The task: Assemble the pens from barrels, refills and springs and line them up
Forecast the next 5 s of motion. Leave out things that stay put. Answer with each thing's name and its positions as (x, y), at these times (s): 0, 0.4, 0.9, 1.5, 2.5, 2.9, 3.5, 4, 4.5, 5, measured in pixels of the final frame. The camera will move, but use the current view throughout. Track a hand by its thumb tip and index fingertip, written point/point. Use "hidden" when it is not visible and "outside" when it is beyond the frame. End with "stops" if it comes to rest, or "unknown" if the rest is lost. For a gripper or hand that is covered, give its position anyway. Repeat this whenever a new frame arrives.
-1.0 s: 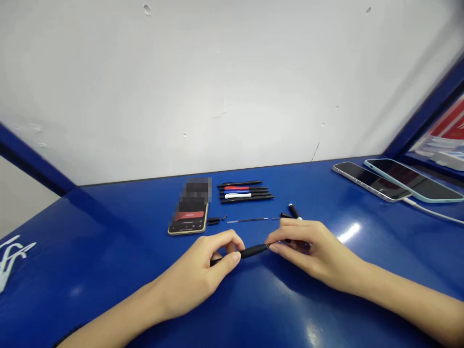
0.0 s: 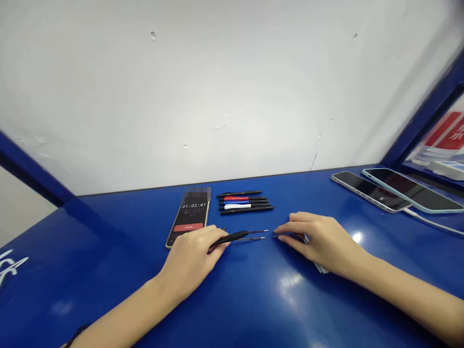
black pen barrel: (222, 241) (231, 242) (233, 241) (233, 242) (253, 234) (268, 210) (250, 245) (237, 240) (238, 242) (241, 253)
left hand: (224, 241)/(228, 243) (227, 241)/(232, 240) (226, 243)/(235, 238) (225, 243)/(234, 239) (229, 234)/(232, 238) (209, 223)/(213, 228) (246, 253)/(258, 237) (235, 244)/(250, 246) (236, 242)/(249, 249) (242, 256)/(247, 266)
right hand: (284, 235)/(275, 235) (295, 217)/(284, 210) (282, 243)/(280, 244) (288, 238)/(286, 237) (289, 233)/(276, 230) (286, 218)/(278, 217) (268, 250)/(261, 261) (267, 253)/(256, 257) (264, 253)/(255, 264) (265, 256)/(255, 262)

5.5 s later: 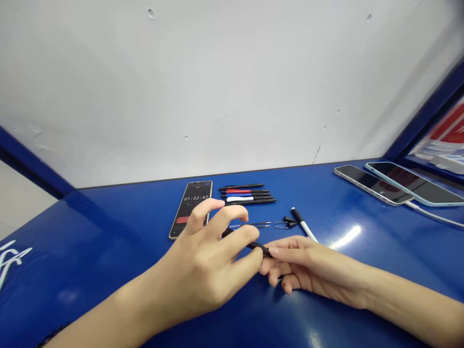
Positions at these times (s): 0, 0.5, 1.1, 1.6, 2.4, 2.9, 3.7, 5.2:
black pen barrel: (248, 242) (249, 230) (222, 230) (215, 226) (203, 213) (289, 192) (318, 231) (296, 216)
black pen: (251, 202) (251, 202) (251, 202) (251, 202) (251, 202) (251, 202) (251, 202) (266, 225)
left hand: (251, 248)/(255, 256) (251, 239)/(255, 233) (220, 236)/(223, 243) (210, 232)/(214, 234) (208, 220)/(202, 231) (218, 228)/(224, 219) (224, 229)/(225, 223) (246, 229)/(246, 225)
right hand: (266, 249)/(262, 267) (266, 252)/(266, 273) (266, 250)/(257, 248) (238, 214)/(235, 219) (224, 215)/(219, 215) (307, 175)/(298, 175) (308, 217)/(301, 212) (295, 223)/(288, 226)

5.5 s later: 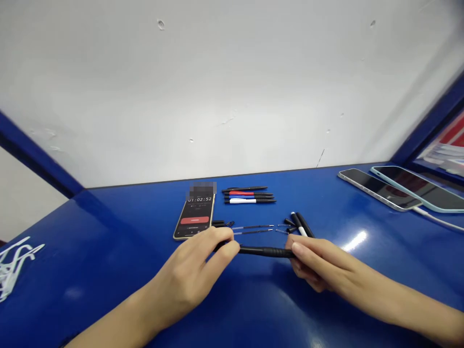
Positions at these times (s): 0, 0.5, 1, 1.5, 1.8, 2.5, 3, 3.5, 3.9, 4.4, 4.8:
black pen: (260, 251) (257, 258) (257, 248) (258, 243) (258, 250) (254, 245) (256, 244) (254, 249) (248, 252) (244, 249) (229, 228)
left hand: (226, 257)/(239, 249) (246, 258)/(242, 270) (241, 253)/(242, 257) (237, 256)/(235, 246) (235, 257)/(239, 254) (236, 253)/(235, 252) (237, 253)/(238, 255) (238, 259)/(240, 250) (237, 237)/(230, 276) (239, 244)/(221, 271) (226, 228)/(201, 247)
right hand: (290, 246)/(297, 277) (294, 255)/(302, 276) (295, 246)/(304, 263) (297, 249)/(283, 246) (298, 246)/(286, 251) (291, 244)/(284, 240) (291, 243)/(284, 239) (290, 246)/(282, 242) (295, 242)/(285, 241) (292, 248)/(275, 247) (296, 233)/(284, 233)

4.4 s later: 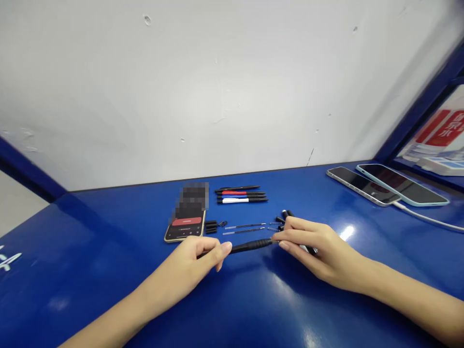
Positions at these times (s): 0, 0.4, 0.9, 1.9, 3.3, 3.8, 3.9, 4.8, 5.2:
black pen: (238, 248) (223, 229) (221, 234) (226, 238) (242, 241) (245, 233) (244, 233) (259, 206) (262, 208)
thin pen refill: hidden (264, 218) (262, 224) (267, 230) hidden hidden hidden (242, 238) (242, 238)
left hand: (232, 243)/(214, 271) (218, 228)/(193, 249) (221, 233)/(195, 253) (225, 238)/(200, 258) (223, 245)/(227, 240) (215, 237)/(218, 242) (214, 237)/(216, 244) (213, 221)/(212, 216) (210, 253)/(217, 219)
right hand: (283, 245)/(267, 245) (287, 230)/(276, 231) (286, 225)/(272, 215) (286, 235)/(273, 217) (269, 242)/(259, 242) (274, 236)/(262, 232) (279, 237)/(261, 230) (272, 222)/(267, 225) (272, 225)/(271, 226)

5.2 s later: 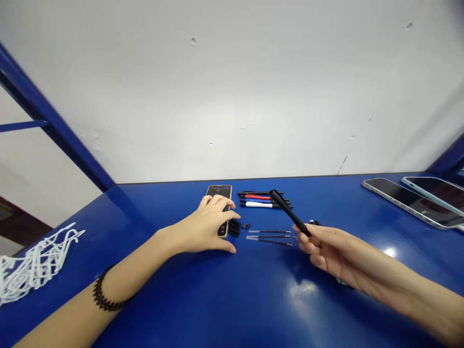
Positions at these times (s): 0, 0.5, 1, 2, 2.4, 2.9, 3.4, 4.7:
black pen: (291, 214) (289, 216) (292, 217) (290, 226) (294, 226) (295, 226) (273, 242) (249, 248)
left hand: (237, 251)/(243, 220) (242, 240)/(240, 224) (242, 237)/(237, 225) (283, 213)/(284, 224) (289, 217)/(284, 228) (282, 211)/(283, 223) (273, 247)/(269, 256) (263, 282)/(260, 241)
right hand: (302, 232)/(301, 233) (301, 233)/(301, 237) (301, 232)/(300, 236) (302, 242)/(292, 234) (300, 247)/(291, 239) (304, 235)/(307, 252) (279, 247)/(277, 265) (257, 246)/(248, 242)

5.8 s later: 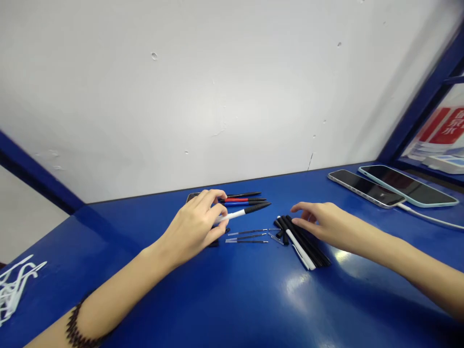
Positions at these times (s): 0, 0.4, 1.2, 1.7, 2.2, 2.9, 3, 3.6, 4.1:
white pen with black grip: (239, 214) (242, 245) (243, 259) (240, 255) (242, 254) (240, 265) (238, 263) (212, 241) (238, 252)
black cone pen tip: (266, 204) (270, 217) (279, 250) (280, 248) (281, 245) (278, 253) hidden hidden hidden
left hand: (225, 218)/(223, 217) (226, 255)/(233, 247) (235, 256)/(230, 270) (229, 263)/(231, 261) (228, 258)/(229, 262) (237, 254)/(225, 275) (236, 255)/(220, 273) (219, 240)/(205, 255) (242, 260)/(241, 263)
right hand: (294, 217)/(290, 214) (268, 239)/(279, 262) (273, 258)/(267, 260) (265, 251)/(275, 270) (270, 254)/(267, 252) (273, 257)/(264, 257) (276, 249)/(262, 253) (278, 228)/(273, 237) (273, 245)/(263, 249)

